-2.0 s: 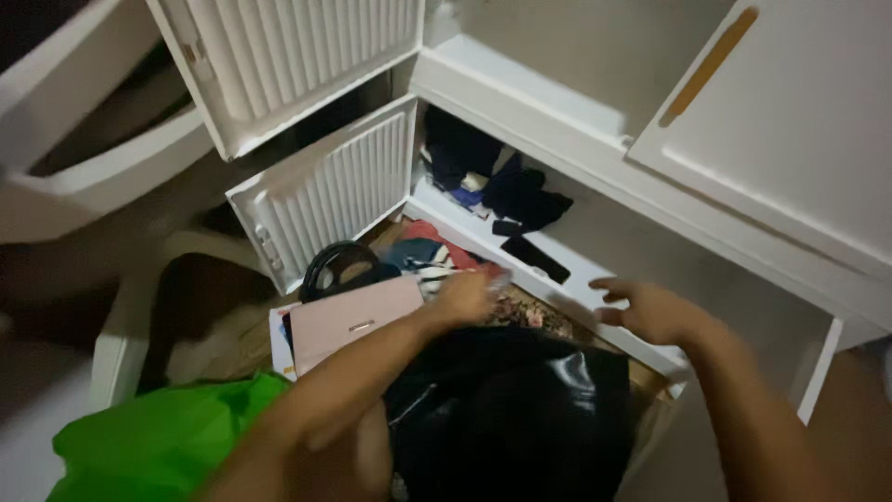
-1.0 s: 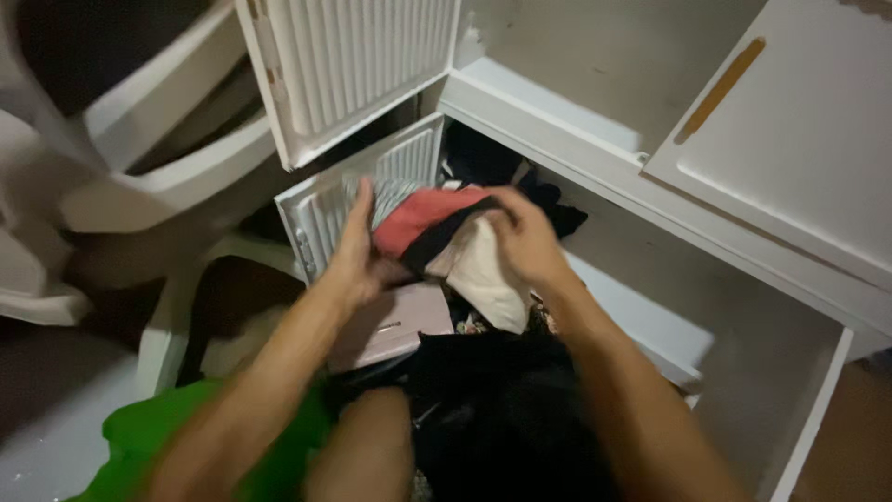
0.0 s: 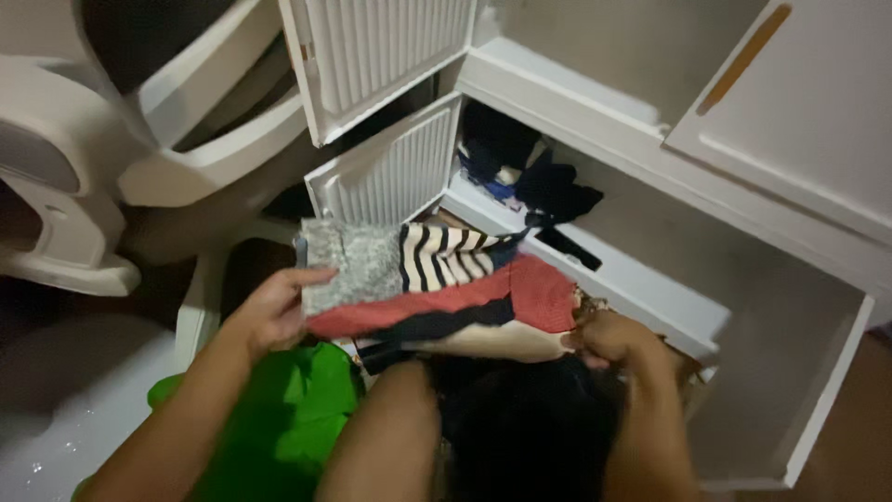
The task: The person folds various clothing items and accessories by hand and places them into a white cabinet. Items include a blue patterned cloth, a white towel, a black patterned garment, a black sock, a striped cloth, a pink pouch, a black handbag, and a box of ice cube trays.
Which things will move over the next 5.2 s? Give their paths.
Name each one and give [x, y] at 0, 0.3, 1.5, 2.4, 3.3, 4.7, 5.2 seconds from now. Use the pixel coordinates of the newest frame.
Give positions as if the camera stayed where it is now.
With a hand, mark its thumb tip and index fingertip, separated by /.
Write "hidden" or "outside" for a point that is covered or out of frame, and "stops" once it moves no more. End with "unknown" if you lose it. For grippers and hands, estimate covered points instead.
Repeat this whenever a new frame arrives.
bundle of multicolored socks: [439, 290] [433, 304] [437, 294] [460, 272] [461, 299] [481, 268] [495, 295]
left hand: [331, 271]/[357, 277] [330, 295]/[345, 298] [324, 309]/[340, 306] [404, 236]/[407, 234] [356, 272]/[354, 254] [402, 176]/[405, 162] [428, 259]/[415, 246]
right hand: [568, 324]/[569, 340] [557, 314]/[569, 301] [554, 280]/[557, 267] [495, 286]/[458, 275] [570, 320]/[607, 306] [598, 273]/[577, 286] [555, 289]/[579, 291]

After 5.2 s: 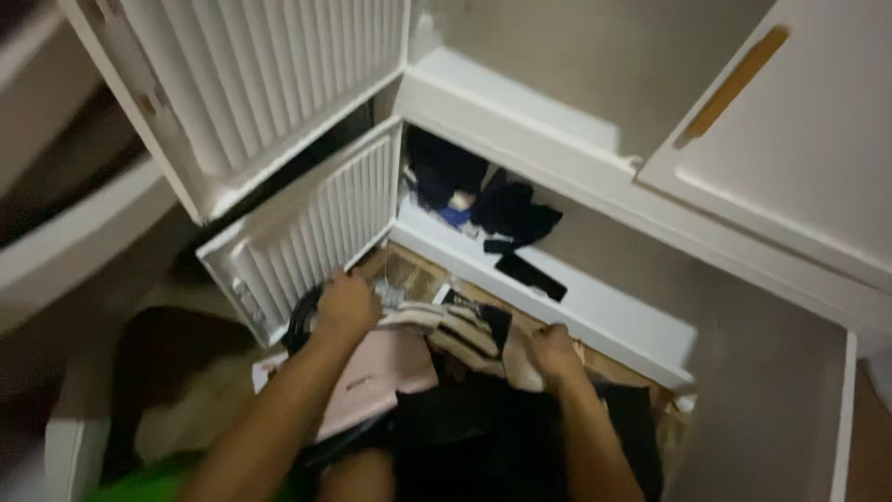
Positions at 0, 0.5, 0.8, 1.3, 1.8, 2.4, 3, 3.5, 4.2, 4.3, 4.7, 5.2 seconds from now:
bundle of multicolored socks: [453, 332] [446, 312] [449, 293] [465, 250] [460, 220] [493, 201] [465, 174] [455, 183] [471, 271] stops
pink wallet pouch: [376, 376] [376, 376] [376, 376] [376, 376] [376, 376] [376, 376] [376, 376] [376, 376] [362, 368] [386, 338] [495, 321] [511, 328]
left hand: [375, 296]/[359, 281] [366, 260]/[364, 252] [395, 237]/[372, 220] [455, 265]/[455, 217] [466, 196]/[454, 175] [487, 179]/[486, 169] [430, 235]/[429, 209] [436, 225]/[427, 220] [378, 359]/[375, 338] [381, 338]/[383, 308] [435, 319]/[444, 306] [460, 337]/[470, 311]
right hand: [518, 321]/[544, 318] [514, 329]/[543, 331] [508, 288]/[519, 295] [473, 221]/[458, 226] [520, 213]/[512, 213] [518, 216]/[512, 218] [477, 215]/[498, 186] [459, 280]/[462, 253] [389, 356]/[402, 324] [418, 346]/[435, 313] [579, 340]/[559, 314] [541, 398]/[596, 327]

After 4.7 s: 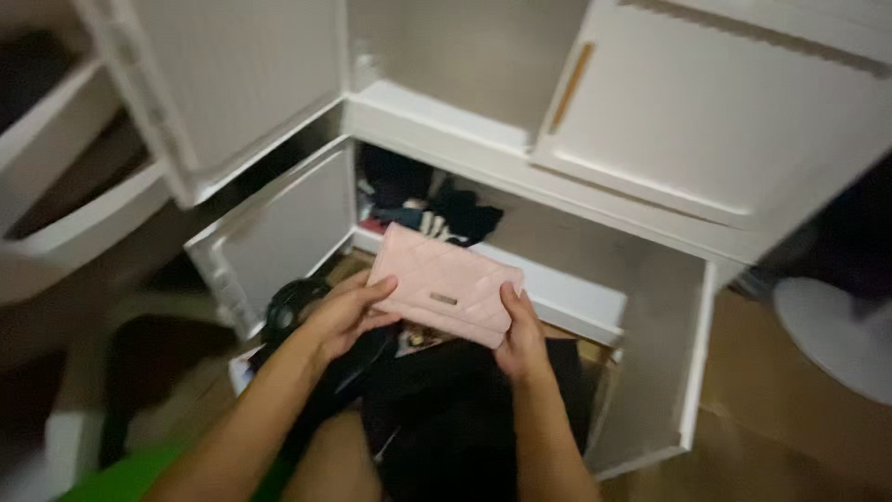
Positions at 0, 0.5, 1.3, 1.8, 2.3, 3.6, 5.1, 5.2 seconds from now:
pink wallet pouch: [445, 286] [462, 296] [470, 261] [482, 248] [493, 244] [511, 278] [605, 272] [605, 272]
left hand: [391, 281]/[400, 276] [418, 302]/[426, 286] [395, 266]/[406, 256] [443, 267]/[448, 253] [434, 297]/[448, 264] [493, 306]/[491, 289] [434, 322]/[425, 295] [421, 333]/[408, 302]
right hand: [507, 286]/[495, 274] [487, 340]/[526, 282] [564, 174]/[559, 186] [590, 165]/[576, 180] [616, 175]/[598, 190] [522, 269]/[514, 271] [540, 345]/[568, 309] [529, 344]/[546, 304]

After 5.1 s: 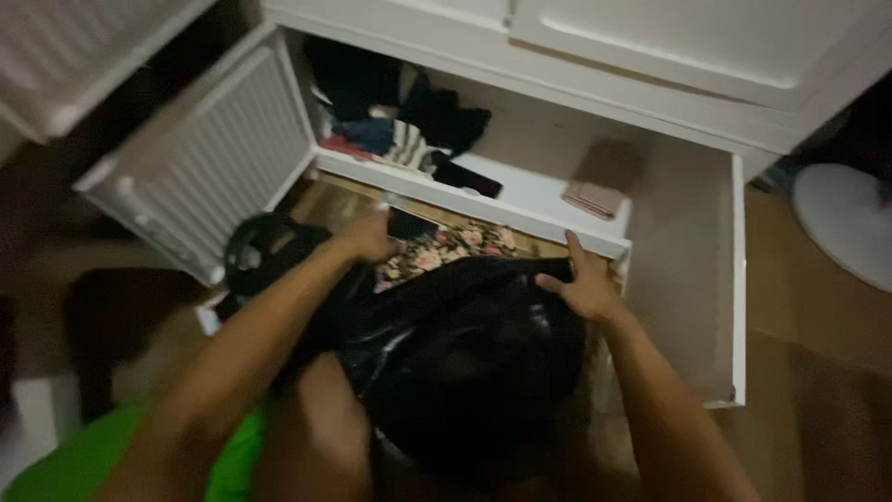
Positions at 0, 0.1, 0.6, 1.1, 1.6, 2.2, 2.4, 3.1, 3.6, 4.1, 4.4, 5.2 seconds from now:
small black handbag: [300, 286] [300, 286] [290, 312] [293, 311] [273, 217] [325, 196] [361, 195] [373, 190] [405, 194] [486, 236] [501, 239] [500, 248]
left hand: [410, 257]/[400, 227] [397, 270]/[382, 235] [292, 277]/[242, 245] [265, 274]/[245, 277] [242, 92]/[230, 96] [337, 50]/[313, 67] [328, 57]/[361, 63] [293, 134]/[353, 136] [363, 176]/[396, 186] [490, 304]/[454, 232] [488, 290]/[477, 232] [492, 274]/[479, 230]
right hand: [527, 276]/[559, 233] [514, 276]/[534, 230] [481, 287]/[484, 277] [441, 249]/[447, 227] [389, 92]/[384, 90] [446, 59]/[460, 5] [504, 32]/[492, 44] [529, 62]/[477, 92] [464, 163]/[475, 137] [487, 211]/[523, 201] [482, 235]/[497, 217] [511, 255]/[514, 235]

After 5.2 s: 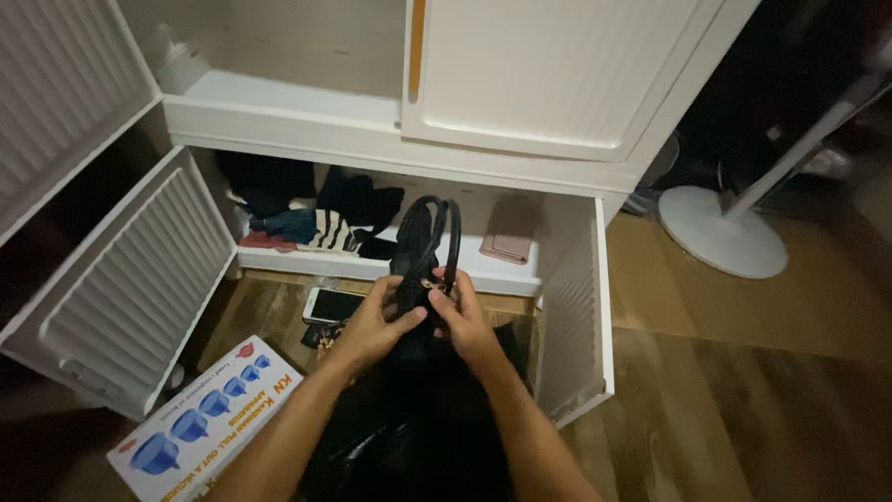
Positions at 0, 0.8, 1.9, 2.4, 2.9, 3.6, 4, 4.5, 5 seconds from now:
small black handbag: [415, 286] [428, 280] [472, 250] [464, 246] [467, 237] [475, 226] [476, 229] [468, 223] [468, 223]
left hand: [422, 313]/[405, 278] [443, 290]/[416, 254] [475, 273]/[464, 227] [444, 286]/[439, 274] [449, 267]/[443, 267] [465, 257]/[461, 254] [470, 252]/[464, 244] [421, 286]/[409, 281] [324, 333]/[306, 294]
right hand: [434, 293]/[435, 276] [441, 285]/[455, 258] [474, 254]/[490, 225] [465, 298]/[471, 261] [479, 277]/[472, 246] [482, 250]/[475, 240] [485, 261]/[484, 248] [481, 258]/[493, 235] [454, 271]/[461, 243]

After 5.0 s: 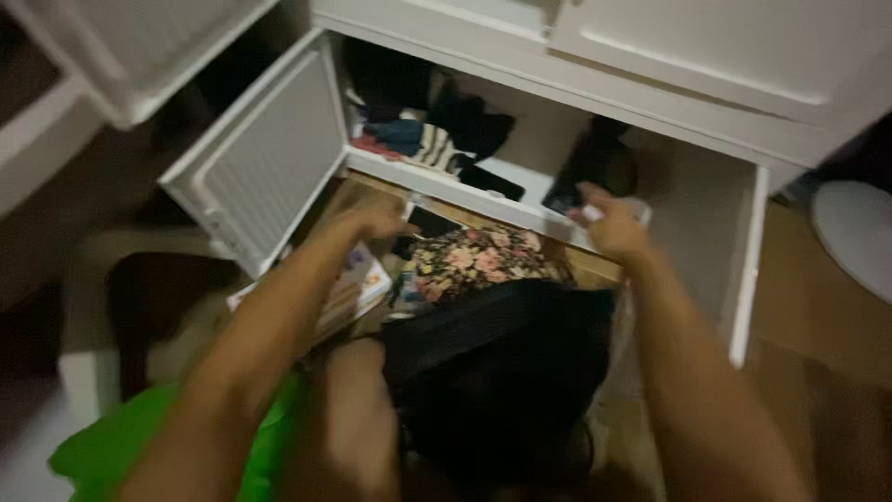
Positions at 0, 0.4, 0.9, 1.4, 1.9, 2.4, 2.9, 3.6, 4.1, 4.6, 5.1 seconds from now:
white box with blue cup pictures: [334, 290] [323, 297] [312, 278] [461, 165] [472, 201] [505, 185] [536, 156] stops
black phone: [492, 183] [492, 183] [492, 183] hidden hidden hidden hidden [474, 166] [489, 169] [473, 165] [473, 165]
left hand: [414, 242]/[404, 200] [317, 305]/[292, 280] [312, 255]/[306, 252] [425, 159]/[448, 173] [439, 204]/[461, 219] [461, 201]/[469, 206] [510, 155]/[501, 156] [498, 174]/[498, 169] [480, 186]/[486, 161] [440, 195]/[442, 191] [421, 227]/[386, 199]
right hand: [564, 214]/[578, 186] [519, 191]/[551, 156] [519, 215]/[540, 201] [490, 171]/[508, 144] [511, 188]/[512, 169] [542, 190]/[538, 181] [557, 211]/[570, 207] [563, 211]/[567, 207] [560, 227]/[560, 221] [539, 222]/[552, 211] [521, 203]/[530, 190]

